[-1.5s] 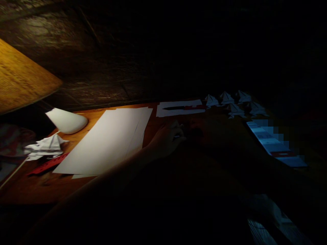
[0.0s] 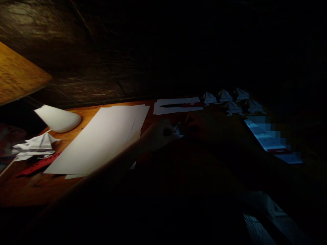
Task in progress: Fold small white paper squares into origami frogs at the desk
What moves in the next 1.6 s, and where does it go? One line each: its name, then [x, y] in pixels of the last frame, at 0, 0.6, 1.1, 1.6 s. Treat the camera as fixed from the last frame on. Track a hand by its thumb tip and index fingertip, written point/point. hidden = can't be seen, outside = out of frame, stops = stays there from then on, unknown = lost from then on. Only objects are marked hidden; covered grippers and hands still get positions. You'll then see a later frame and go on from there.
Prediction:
left hand: [177, 137]/[175, 136] [178, 136]/[175, 137] [179, 137]/[171, 139] [177, 137]/[172, 119]
right hand: [189, 133]/[188, 135] [188, 133]/[188, 135] [189, 132]/[189, 131] [186, 133]/[179, 115]

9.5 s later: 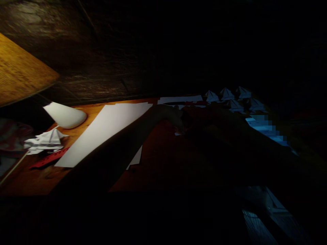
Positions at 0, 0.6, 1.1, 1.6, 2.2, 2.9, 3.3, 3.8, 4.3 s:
small white origami frog: [178, 131] [180, 130] [182, 129] [177, 127] [181, 115] [180, 118] [181, 118] [180, 116] [179, 121]

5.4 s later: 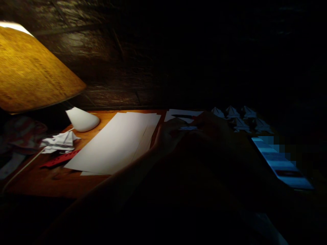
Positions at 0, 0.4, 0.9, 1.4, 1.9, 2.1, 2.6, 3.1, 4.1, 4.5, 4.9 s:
small white origami frog: [188, 129] [189, 130] [189, 129] [187, 129] [187, 136] [187, 135] stops
left hand: [189, 130]/[190, 128] [189, 132]/[191, 125] [188, 131]/[190, 128] [189, 131]/[187, 133] [190, 134]/[184, 137] [190, 132]/[185, 136] [194, 132]/[189, 133] [189, 129]/[186, 133] [189, 130]/[188, 134] stops
right hand: [191, 131]/[192, 124] [193, 131]/[195, 131] [193, 132]/[196, 130] [190, 131]/[195, 134] [189, 134]/[196, 135] [190, 134]/[196, 134] [190, 131]/[196, 132] [189, 130]/[193, 131] [189, 129]/[192, 130] stops

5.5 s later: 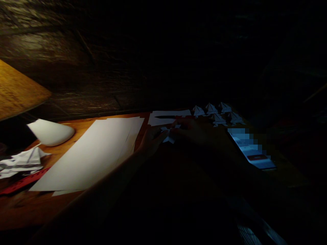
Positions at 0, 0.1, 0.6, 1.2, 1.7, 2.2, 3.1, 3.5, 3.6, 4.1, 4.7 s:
right hand: [171, 131]/[172, 131] [171, 131]/[172, 130] [171, 131]/[171, 130] [169, 131]/[171, 132] [168, 132]/[170, 131] [167, 127]/[173, 131] [168, 129]/[177, 132] [171, 125]/[179, 131] [171, 125]/[178, 130] [172, 123]/[177, 128] [169, 127]/[175, 132]

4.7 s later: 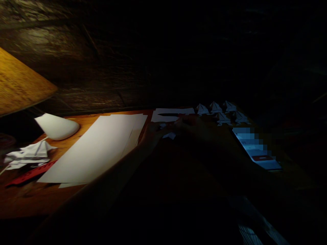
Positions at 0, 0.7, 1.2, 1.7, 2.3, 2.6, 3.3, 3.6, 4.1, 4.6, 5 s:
small white origami frog: [169, 131] [172, 128] [176, 129] [177, 129] [177, 128] [177, 128] [177, 124] stops
left hand: [174, 128]/[171, 132] [171, 126]/[168, 127] [173, 128]/[169, 130] [177, 132]/[173, 132] [176, 132]/[171, 134] [176, 132]/[173, 130] [178, 132]/[176, 128] [178, 133]/[178, 131] [177, 133]/[176, 132] [178, 135]/[180, 132] [171, 131]/[173, 129]
right hand: [173, 125]/[178, 129] [173, 129]/[175, 129] [174, 132]/[175, 129] [177, 133]/[180, 133] [178, 134]/[179, 134] [178, 133]/[181, 134] [176, 129]/[183, 129] [175, 128]/[184, 128] stops

